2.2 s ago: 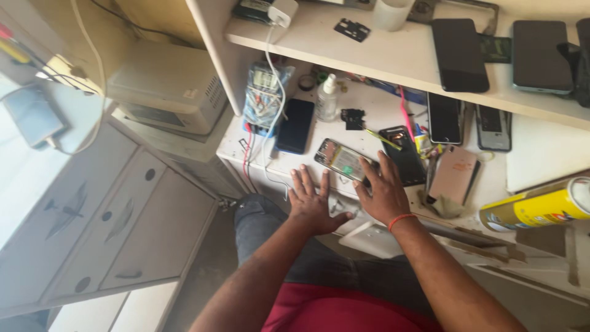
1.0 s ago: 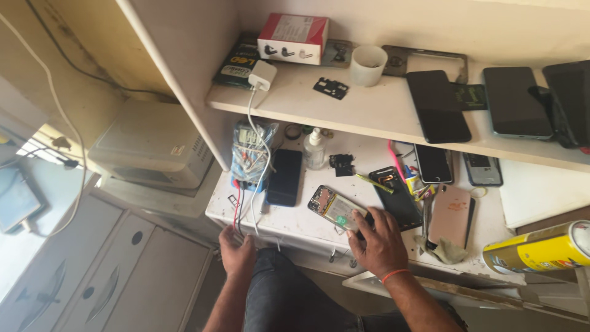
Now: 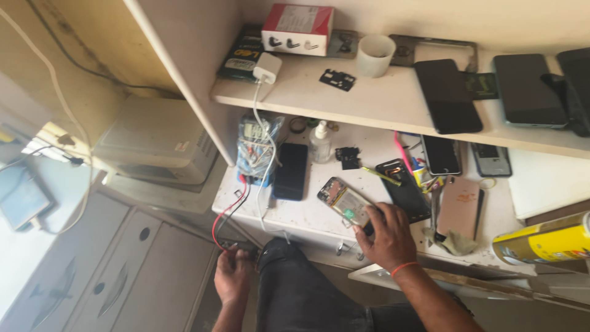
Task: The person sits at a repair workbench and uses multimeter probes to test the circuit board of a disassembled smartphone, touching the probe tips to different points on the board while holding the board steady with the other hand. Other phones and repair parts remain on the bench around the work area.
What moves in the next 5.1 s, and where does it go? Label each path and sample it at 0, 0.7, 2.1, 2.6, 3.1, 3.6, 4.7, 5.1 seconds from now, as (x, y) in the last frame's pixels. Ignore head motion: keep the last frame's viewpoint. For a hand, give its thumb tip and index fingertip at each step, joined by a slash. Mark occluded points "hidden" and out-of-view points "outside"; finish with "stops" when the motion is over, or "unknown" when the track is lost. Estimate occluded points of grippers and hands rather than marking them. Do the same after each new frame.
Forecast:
opened smartphone with exposed board: (348, 204) (356, 215) (356, 215) (356, 215) (356, 215) (360, 220) stops
red multimeter probe with lead: (225, 249) (287, 272) (356, 288) (336, 265) (336, 231) (333, 212) (378, 290) (355, 294)
black multimeter probe with lead: (234, 247) (284, 264) (365, 294) (421, 258) (379, 220) (377, 243) (348, 246) (308, 208)
left hand: (243, 244)/(232, 242) (227, 221)/(234, 214) (375, 314)/(372, 306) (370, 262)/(370, 253) (345, 224)/(342, 214) (341, 206)/(335, 199) (351, 240)/(348, 228) (312, 203)/(321, 201)
right hand: (357, 228)/(368, 207) (296, 292)/(300, 294) (360, 306)/(354, 294) (408, 263)/(419, 259) (372, 241)/(373, 226) (358, 243)/(367, 225) (374, 276)/(379, 271) (355, 304)/(375, 303)

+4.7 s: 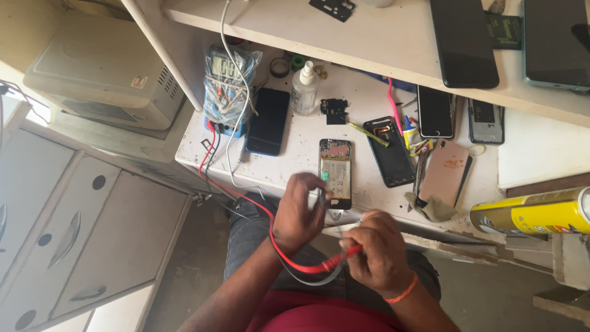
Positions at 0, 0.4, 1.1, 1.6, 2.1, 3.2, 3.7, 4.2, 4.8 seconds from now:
opened smartphone with exposed board: (336, 173) (336, 173) (336, 173) (335, 166) (335, 170) (333, 166) (333, 166) (335, 166) (333, 159)
red multimeter probe with lead: (345, 255) (320, 254) (406, 204) (355, 175) (350, 182) (348, 180) (347, 179) (356, 168) (350, 165)
black multimeter probe with lead: (318, 203) (277, 158) (304, 165) (321, 167) stops
left hand: (322, 197)/(319, 183) (281, 152)/(293, 151) (325, 162)/(319, 152) (336, 165)/(332, 148) (337, 165)/(330, 155) (330, 170)/(321, 163) (329, 169)/(321, 162) (330, 168)/(322, 160) (330, 167)/(320, 157)
right hand: (342, 238)/(349, 233) (319, 264)/(341, 264) (400, 193)/(395, 180) (349, 173)/(350, 161) (346, 177)/(346, 165) (346, 177)/(345, 162) (345, 177)/(345, 161) (349, 168)/(355, 159) (340, 162)/(345, 159)

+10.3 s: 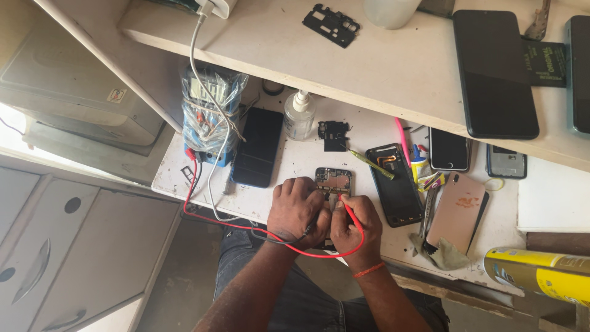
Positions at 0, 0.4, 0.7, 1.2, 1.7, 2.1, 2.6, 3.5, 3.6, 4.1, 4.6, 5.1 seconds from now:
opened smartphone with exposed board: (332, 201) (333, 201) (334, 202) (331, 208) (337, 213) (344, 209) (346, 206) (343, 205) (343, 204) (343, 201) (344, 197) (342, 207)
red multimeter probe with lead: (349, 209) (351, 210) (351, 213) (351, 222) (345, 227) (369, 222) (362, 212) (356, 217) (356, 217) (357, 218) (359, 219) (368, 193)
left hand: (324, 211)/(320, 200) (325, 211)/(321, 200) (326, 210)/(320, 201) (326, 207)/(319, 200) (322, 201)/(316, 199) (329, 206)/(321, 202) (332, 206)/(326, 200) (339, 215)/(329, 201) (337, 214)/(331, 195) (334, 209)/(335, 187) (335, 208)/(329, 198) (336, 209)/(325, 198)
right hand: (340, 202)/(343, 202) (341, 202)/(344, 202) (342, 204)/(345, 204) (344, 221)/(343, 207) (325, 248)/(339, 216) (356, 223)/(358, 209) (355, 206)/(357, 194) (351, 216)/(354, 207) (348, 216)/(354, 207) (348, 210)/(353, 204) (349, 207)/(351, 202) (357, 194)/(353, 183)

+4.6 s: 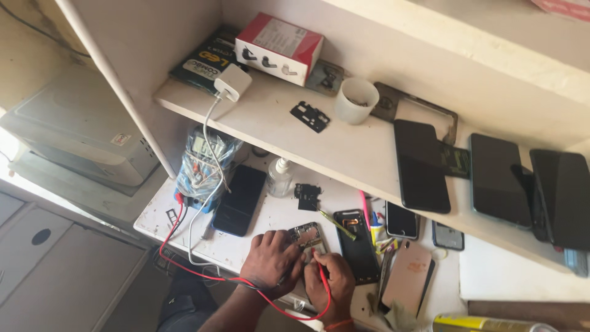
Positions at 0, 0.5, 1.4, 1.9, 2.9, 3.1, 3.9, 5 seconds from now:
opened smartphone with exposed board: (311, 251) (308, 260) (315, 263) stops
red multimeter probe with lead: (322, 273) (331, 249) (320, 242) (320, 239) (322, 236) (314, 234) (328, 225) (335, 231)
right hand: (314, 261)/(317, 256) (322, 249)/(319, 238) (312, 248)/(316, 239) (317, 252)/(308, 239) (323, 245)/(310, 234) (316, 249)/(303, 242) (325, 241)/(318, 232) (336, 249)/(326, 236)

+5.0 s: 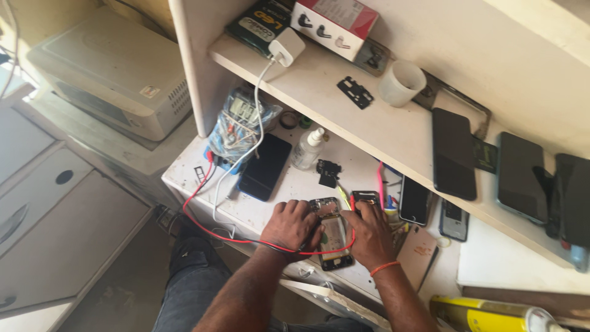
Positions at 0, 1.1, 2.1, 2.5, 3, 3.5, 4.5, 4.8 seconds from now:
opened smartphone with exposed board: (331, 233) (320, 241) stops
red multimeter probe with lead: (352, 207) (339, 230) (340, 230) (342, 231) (341, 231) (361, 237) (350, 223) (350, 223)
left hand: (321, 229)/(314, 218) (324, 236)/(321, 215) stops
right hand: (351, 224)/(343, 211) (336, 245)/(331, 227) (337, 245)/(333, 231) (339, 246)/(333, 231) (338, 247)/(333, 229) (352, 237)/(357, 225) (352, 219)/(341, 219) (351, 218)/(341, 219)

